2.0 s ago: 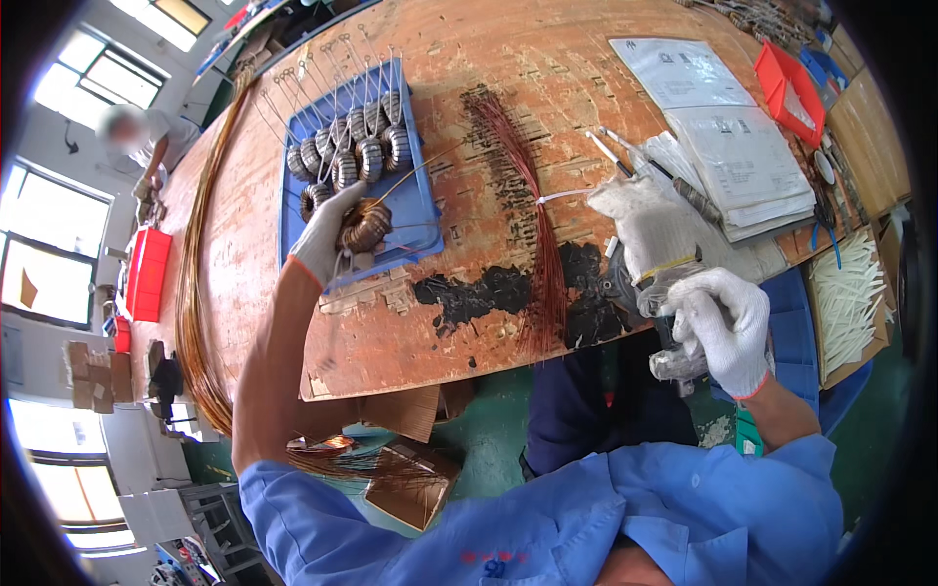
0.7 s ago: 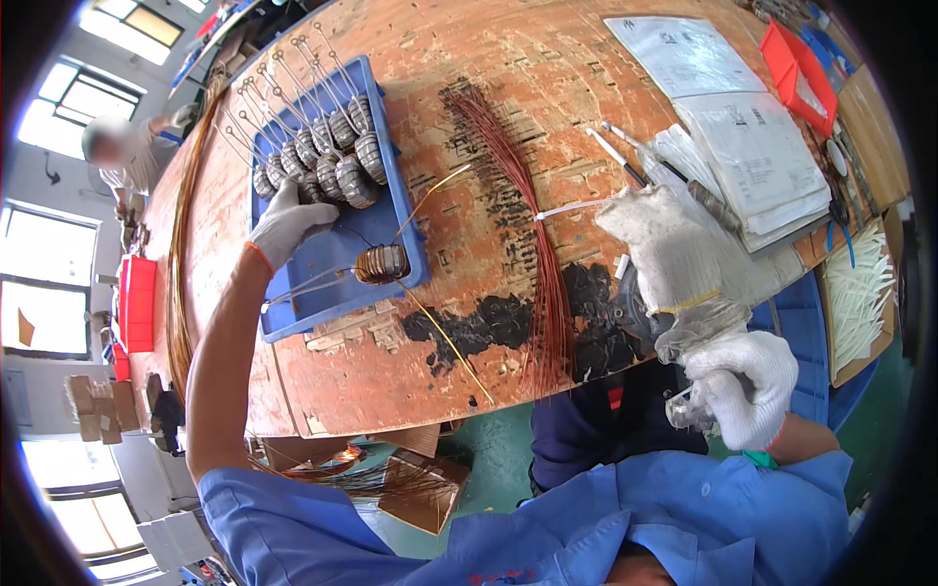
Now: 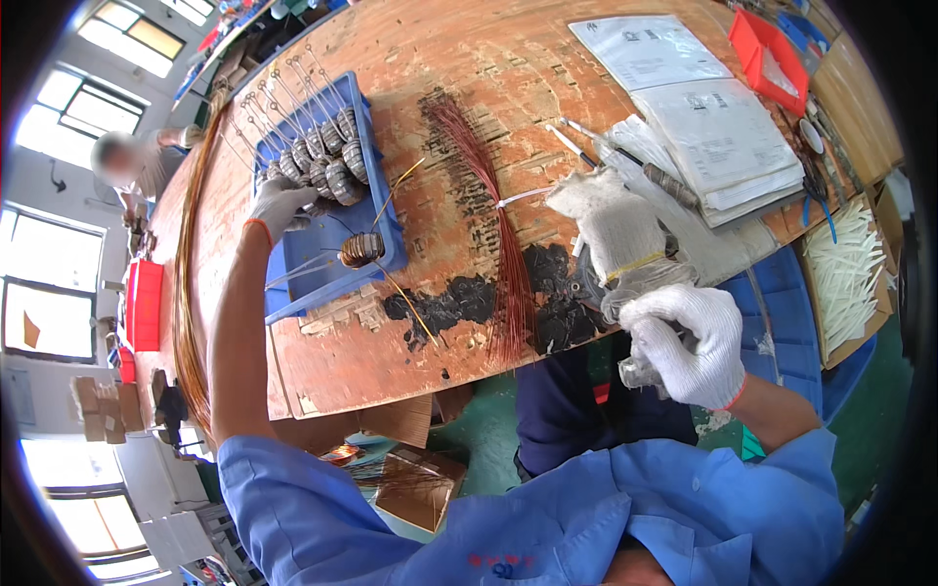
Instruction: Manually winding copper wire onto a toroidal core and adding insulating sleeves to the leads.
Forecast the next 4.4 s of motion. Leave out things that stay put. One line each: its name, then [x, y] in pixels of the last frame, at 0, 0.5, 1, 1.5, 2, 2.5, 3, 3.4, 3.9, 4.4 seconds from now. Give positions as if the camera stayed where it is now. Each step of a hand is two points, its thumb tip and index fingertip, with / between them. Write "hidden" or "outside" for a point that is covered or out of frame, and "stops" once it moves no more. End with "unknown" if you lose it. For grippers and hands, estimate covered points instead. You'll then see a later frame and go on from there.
toroidal core with white ring-terminal leads: [308, 202] [310, 200] [339, 240] [723, 371] [740, 351] [713, 323] [655, 322] [652, 305] [660, 300] [663, 308]
metal vise handle: [659, 383] [659, 383] [659, 383] [659, 383] [659, 383] [659, 383] [659, 383] [640, 371] [651, 379] [704, 374]
left hand: [317, 189]/[309, 192] [315, 188]/[313, 196] [328, 228]/[342, 182] [698, 367]/[695, 318] [657, 344]/[657, 318] [676, 320]/[701, 278] [629, 304]/[618, 276] [628, 291]/[616, 267] [626, 282]/[631, 264] [639, 293]/[630, 274]
right hand: [635, 323]/[633, 320] [632, 317]/[632, 314] [629, 315]/[628, 293] [684, 373]/[703, 312] [700, 331]/[721, 289] [677, 319]/[684, 260] [718, 338]/[729, 320] [629, 371]/[627, 363] [646, 384]/[641, 359] [708, 339]/[718, 331]

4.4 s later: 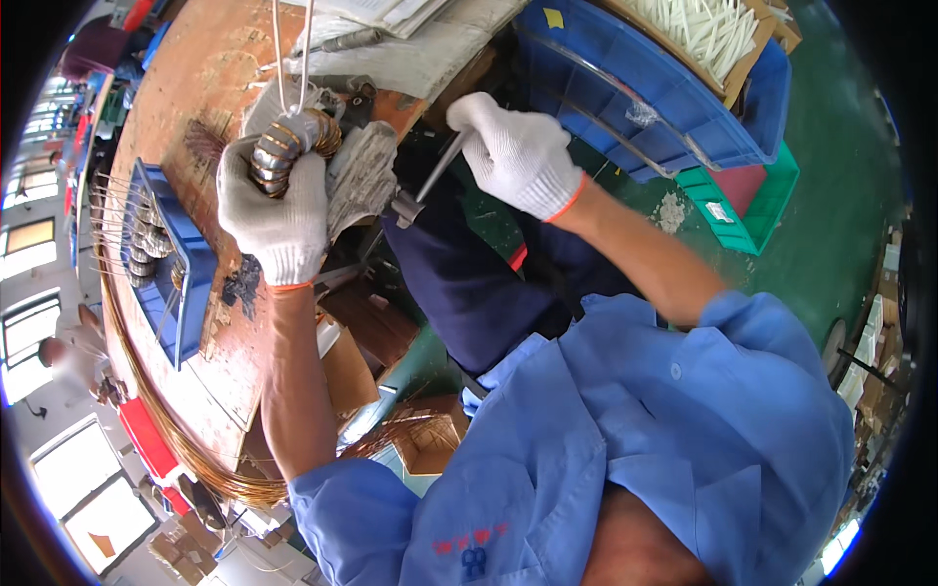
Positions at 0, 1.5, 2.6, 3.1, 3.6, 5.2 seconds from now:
long strand of copper wire: hidden hidden [280, 491] [137, 111] [124, 24] [539, 165]
metal vise handle: [441, 167] [424, 212] stops
left hand: [302, 153]/[277, 147] [310, 198]/[262, 192] [143, 508]/[123, 485] unknown
right hand: [455, 131]/[448, 115] [459, 271]/[477, 265] [354, 490]/[307, 455] [208, 114]/[219, 137] [149, 19]/[154, 27] [823, 248]/[812, 229]

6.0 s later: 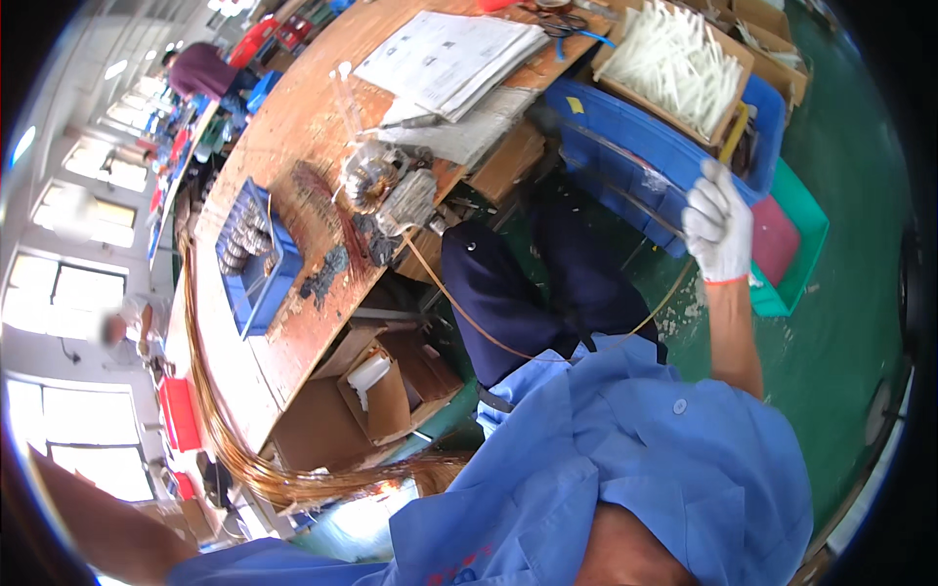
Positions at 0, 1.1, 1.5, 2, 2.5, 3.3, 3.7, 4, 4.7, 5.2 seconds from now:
toroidal core with white ring-terminal leads: [372, 176] [372, 176] [372, 176] [372, 176] [372, 176] [371, 181] [374, 183] [373, 194] [372, 180] [386, 191]
long strand of copper wire: [476, 328] [633, 207] [636, 174] [575, 193] [485, 176] [491, 219] [364, 212] [288, 193] [353, 174] [342, 101]
left hand: [284, 225]/[283, 212] [478, 296]/[472, 283] [474, 290]/[465, 282] [389, 409]/[379, 408] [350, 291]/[349, 274] [388, 190]/[377, 169] [404, 177]/[385, 171] [405, 185]/[388, 180] [357, 185]/[387, 187] [357, 191]/[375, 183]
right hand: [726, 169]/[711, 173] [718, 94]/[706, 94] [710, 53]/[697, 52] [717, 52]/[701, 48] [867, 376]/[876, 374] [593, 229]/[581, 241] [417, 220]/[417, 208] [316, 203]/[320, 187] [343, 143]/[360, 132] [400, 133]/[391, 128]

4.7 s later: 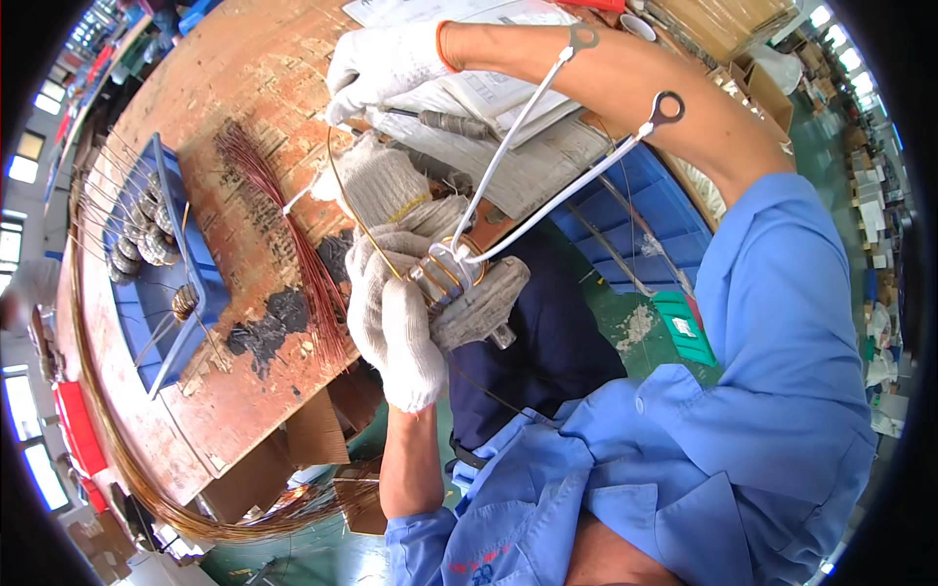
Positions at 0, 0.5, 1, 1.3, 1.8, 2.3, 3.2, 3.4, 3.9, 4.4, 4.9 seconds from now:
toroidal core with white ring-terminal leads: [446, 272] [435, 270] [419, 258] [422, 262] [425, 267] [424, 267] [413, 247] [402, 241] [384, 229] [417, 243] [422, 243]
long strand of copper wire: [344, 193] [375, 61] [375, 61] [375, 61] [375, 61] [375, 61] [472, 324] [498, 329] [625, 385] [565, 312] [551, 276]
tape-wrapped winding hook tool: [425, 117] [400, 112] [553, 181] [550, 348] [500, 338] [472, 298] [518, 314] [610, 312] [755, 415] [794, 288] [210, 188]
left hand: [404, 268]/[432, 257] [368, 246]/[399, 233] [348, 236]/[371, 217] [359, 239]/[324, 183] [447, 261]/[353, 198] [436, 256]/[343, 194] [361, 252]/[381, 218] [351, 227]/[374, 194] [326, 233]/[362, 188] [434, 257]/[398, 216] [444, 253]/[414, 228]
right hand: [331, 128]/[358, 112] [431, 138]/[414, 123] [583, 235]/[575, 228] [588, 396]/[575, 385] [547, 396]/[530, 382] [500, 356]/[501, 333] [536, 395]/[524, 385] [587, 413]/[586, 415] [724, 445]/[723, 443] [758, 326]/[732, 333] [207, 322]/[265, 309]

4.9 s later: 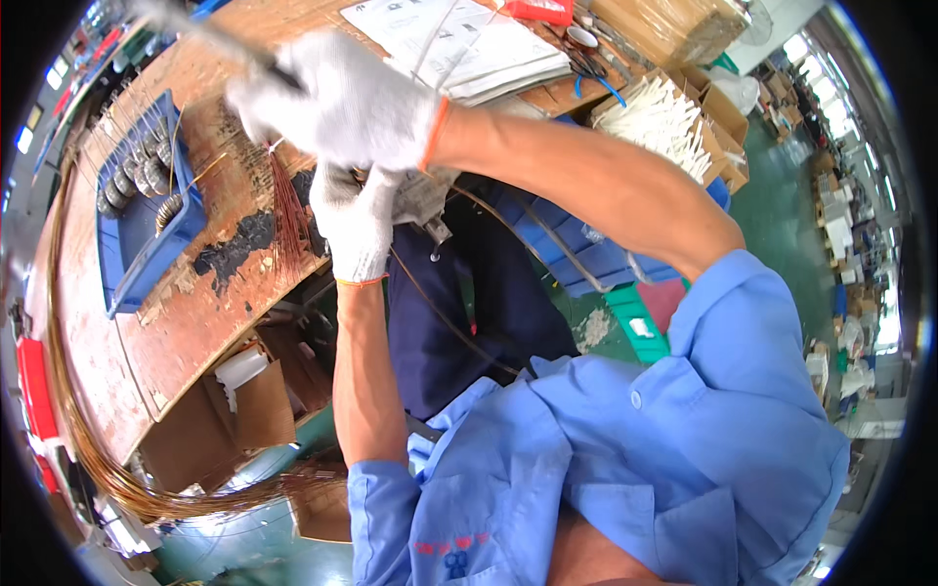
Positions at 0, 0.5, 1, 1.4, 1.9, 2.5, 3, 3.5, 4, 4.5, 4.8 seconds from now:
long strand of copper wire: [491, 212] [490, 210] [604, 285] [600, 309] [346, 128] [325, 121] [450, 219] [435, 199] [426, 193] [450, 197] [454, 183]
tape-wrapped winding hook tool: [252, 56] [490, 91] [670, 309] [665, 319] [588, 298] [493, 273] [484, 192] [483, 167] [470, 163] [507, 163] [525, 138]
left hand: [395, 150]/[375, 138] [372, 162]/[362, 120] [517, 282]/[482, 164] [523, 286]/[506, 243] outside/[380, 47] outside/[327, 39] [550, 348]/[571, 316] [403, 159]/[335, 104] [379, 158]/[341, 136] [393, 163]/[348, 127] [389, 157]/[345, 128]
right hand: [231, 101]/[264, 122] [466, 107]/[477, 108] [627, 348]/[608, 365] [631, 349]/[608, 360] [882, 339]/[858, 310] [522, 318]/[494, 302] [470, 235]/[450, 256] [457, 222]/[448, 251] [442, 218]/[436, 241] [480, 221]/[477, 255] [488, 202]/[484, 240]

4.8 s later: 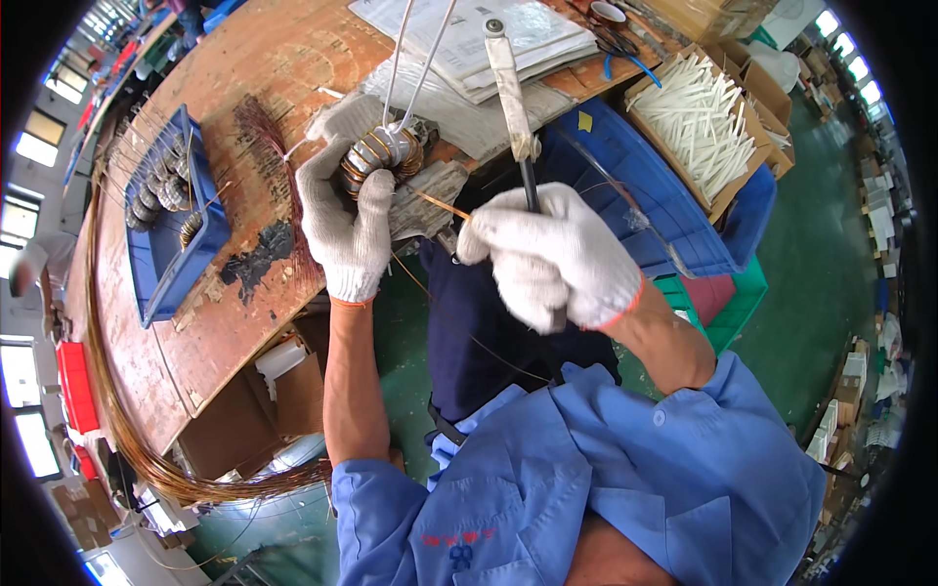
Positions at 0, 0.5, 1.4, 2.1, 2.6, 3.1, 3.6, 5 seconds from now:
long strand of copper wire: [444, 205] [478, 279] [336, 139] [310, 108] [317, 108] [540, 301] [327, 120] [324, 130]
tape-wrapped winding hook tool: [523, 146] [589, 211] [432, 228] [546, 329] [593, 362] [672, 432] [563, 326] [429, 229]
left hand: [386, 171]/[341, 142] [468, 261]/[430, 171] [262, 23]/[297, 60] outside outside [428, 222]/[399, 141] outside/[254, 42] [252, 39]/[270, 84]
right hand: [484, 224]/[480, 266] [523, 318]/[517, 368] [449, 268]/[440, 282] [572, 386]/[576, 380] [621, 409]/[626, 398] [694, 461]/[695, 456] [608, 363]/[578, 377] [440, 266]/[440, 299]

